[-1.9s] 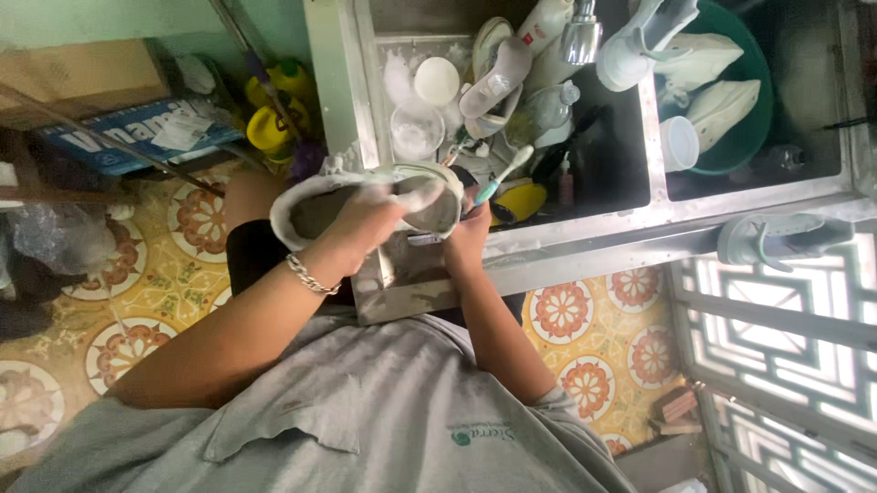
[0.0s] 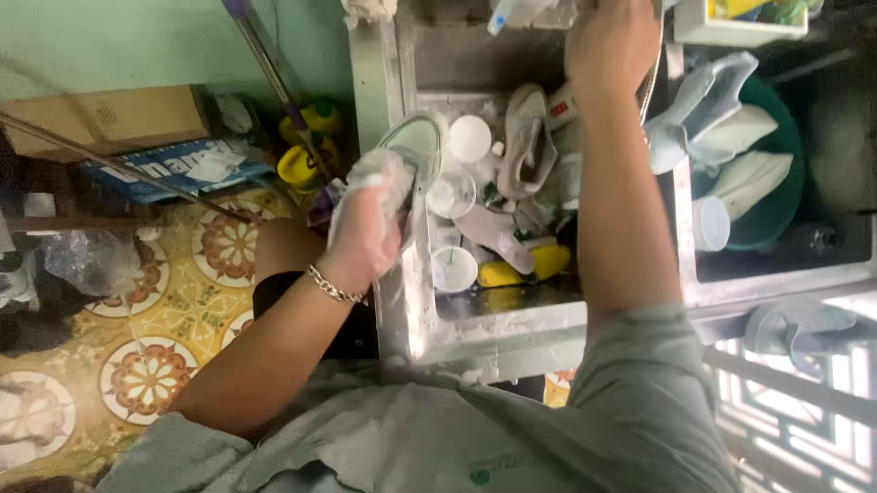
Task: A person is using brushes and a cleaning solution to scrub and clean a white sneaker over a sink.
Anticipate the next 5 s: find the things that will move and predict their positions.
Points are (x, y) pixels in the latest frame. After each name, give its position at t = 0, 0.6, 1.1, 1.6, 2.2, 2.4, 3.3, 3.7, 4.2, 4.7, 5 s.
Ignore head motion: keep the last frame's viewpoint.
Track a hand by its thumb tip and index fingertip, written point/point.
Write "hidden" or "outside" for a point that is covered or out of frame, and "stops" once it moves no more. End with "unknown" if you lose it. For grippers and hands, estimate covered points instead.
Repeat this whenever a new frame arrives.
white sneaker: (388, 171) (408, 178) (421, 174) stops
white and teal toothbrush: hidden hidden (469, 189) (468, 187) (462, 185) (447, 191) (470, 200) (482, 183) (456, 203) (468, 186) (467, 182)
left hand: (388, 175)/(404, 177) (384, 199)/(401, 202) (435, 235)/(425, 249) (395, 196)/(415, 206) (409, 195)/(423, 199) (420, 192)/(423, 189) (440, 208)/(403, 168) (433, 213)/(412, 179) (431, 216)/(406, 179) stops
right hand: (590, 8)/outside outside/(580, 1) (478, 183)/(479, 188) (474, 197)/(474, 196) (469, 193)/(468, 194) (458, 193)/(460, 194) (475, 204)/(483, 204) (482, 188)/(492, 190) (464, 201)/(474, 203) (473, 190)/(482, 192) (472, 187)/(481, 189)

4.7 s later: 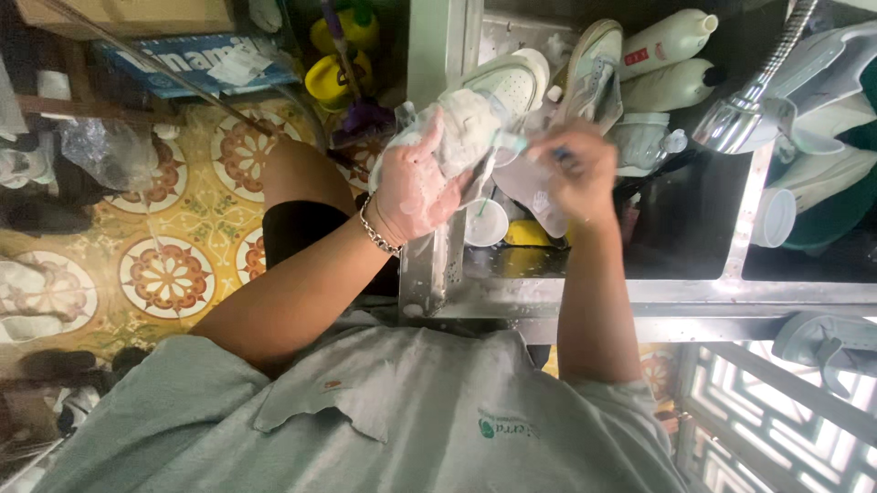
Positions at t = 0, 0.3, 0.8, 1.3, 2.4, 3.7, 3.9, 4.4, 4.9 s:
white and teal toothbrush: (518, 142) (519, 138) (534, 133) (509, 149) hidden (569, 104) (548, 132) (516, 148) (529, 147)
left hand: (468, 170)/(445, 122) (467, 172)/(444, 122) (466, 174)/(459, 140) (464, 170)/(463, 142) (432, 122)/(476, 116) (429, 117)/(474, 111) (431, 105)/(483, 101) (408, 94)/(505, 100) (405, 96)/(499, 101)
right hand: (523, 148)/(533, 152) (524, 145)/(533, 148) (534, 141)/(539, 146) (518, 148)/(522, 157) outside (577, 120)/(572, 109) (557, 149)/(561, 138) (525, 165)/(527, 163) (538, 167)/(534, 168)

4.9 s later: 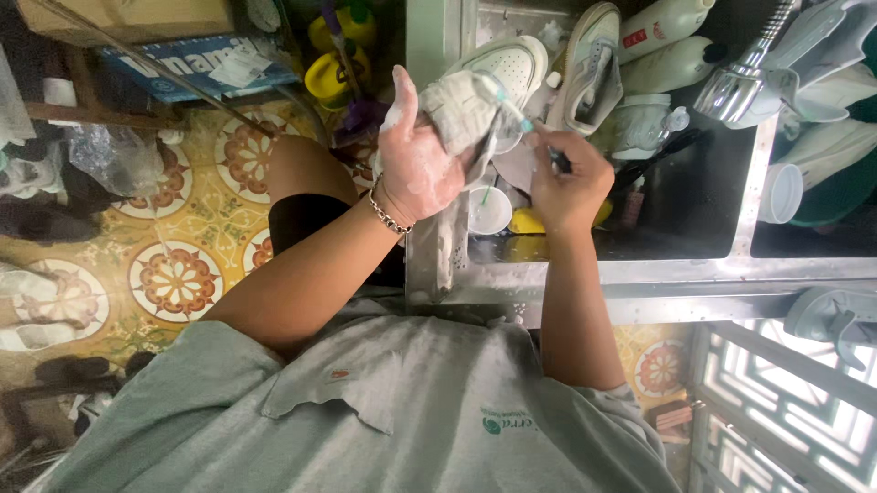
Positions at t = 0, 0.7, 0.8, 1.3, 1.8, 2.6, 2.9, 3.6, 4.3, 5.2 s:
white sneaker: (477, 99) (474, 103) (472, 103) (460, 104) (438, 162) (449, 145) (447, 181) (428, 176) (435, 181) (386, 113)
white and teal toothbrush: (523, 123) (498, 124) (496, 145) (529, 145) (571, 198) (552, 261) (517, 267) (485, 260) (462, 263) (472, 222)
left hand: (397, 74)/(492, 77) (387, 73)/(494, 75) (385, 74)/(495, 80) (422, 80)/(489, 92) (378, 161)/(422, 166) (403, 155)/(407, 122) (412, 187)/(435, 153) (388, 175)/(380, 138) (402, 175)/(402, 148) (354, 118)/(380, 129)
right hand: (533, 143)/(529, 145) (518, 138)/(514, 139) (512, 152)/(512, 153) (458, 168)/(483, 168) (492, 199)/(519, 225) (555, 280)/(569, 256) (525, 277)/(532, 277) (500, 265)/(503, 272) (473, 264)/(480, 266) (495, 129)/(506, 126)

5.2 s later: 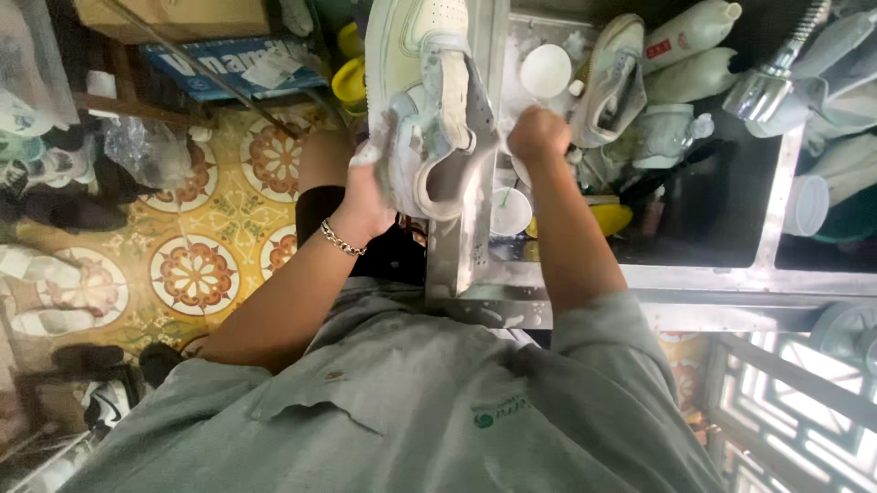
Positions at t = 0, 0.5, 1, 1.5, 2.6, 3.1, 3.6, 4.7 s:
white sneaker: (425, 103) (461, 102) (455, 132) (443, 135) (489, 158) (493, 157) (477, 167) (489, 179)
white and teal toothbrush: (504, 211) (511, 190) (500, 216) (504, 241) (512, 231) (536, 233) (557, 241) (553, 242)
left hand: (395, 106)/(418, 119) (437, 104)/(441, 89) (426, 138)/(431, 113) (419, 159)/(425, 124) (446, 153)/(476, 135) (464, 174)/(475, 186) (452, 142)/(490, 143) (455, 177)/(477, 165)
right hand: (520, 133)/(531, 130) (530, 195)/(531, 201) (532, 222)/(522, 231) (522, 265)/(523, 260) (526, 243)/(536, 260) (547, 247)/(557, 260) (567, 262)/(563, 262) (557, 263)/(556, 278)

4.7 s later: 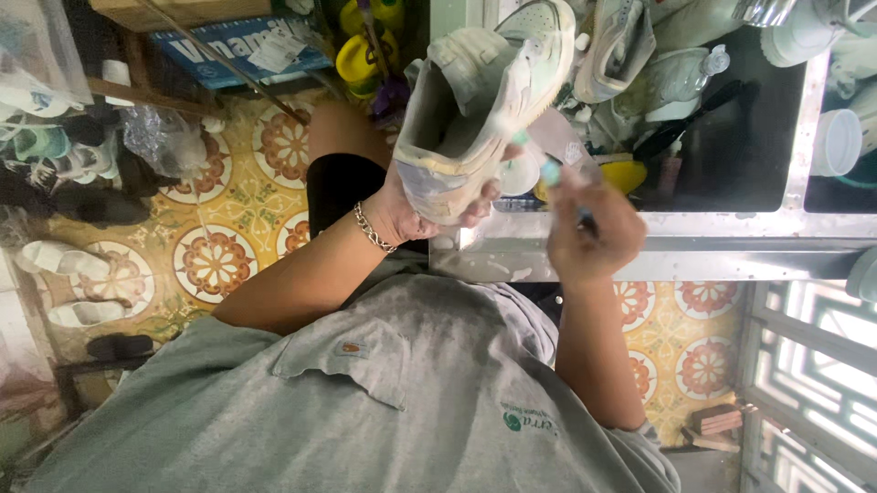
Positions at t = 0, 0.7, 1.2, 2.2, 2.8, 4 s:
white sneaker: (480, 110) (478, 109) (452, 59) outside outside (440, 25)
white and teal toothbrush: (548, 171) (558, 163) (618, 161) (615, 138) (603, 135) (603, 135)
left hand: (441, 103)/(469, 101) (438, 109)/(454, 104) (428, 72)/(439, 73) outside (388, 2)/(400, 16) (476, 107)/(478, 112)
right hand: (551, 188)/(553, 207) (564, 188)/(564, 198) (618, 185)/(628, 177) (631, 142)/(640, 131) (636, 150)/(636, 150) (638, 181)/(631, 161)

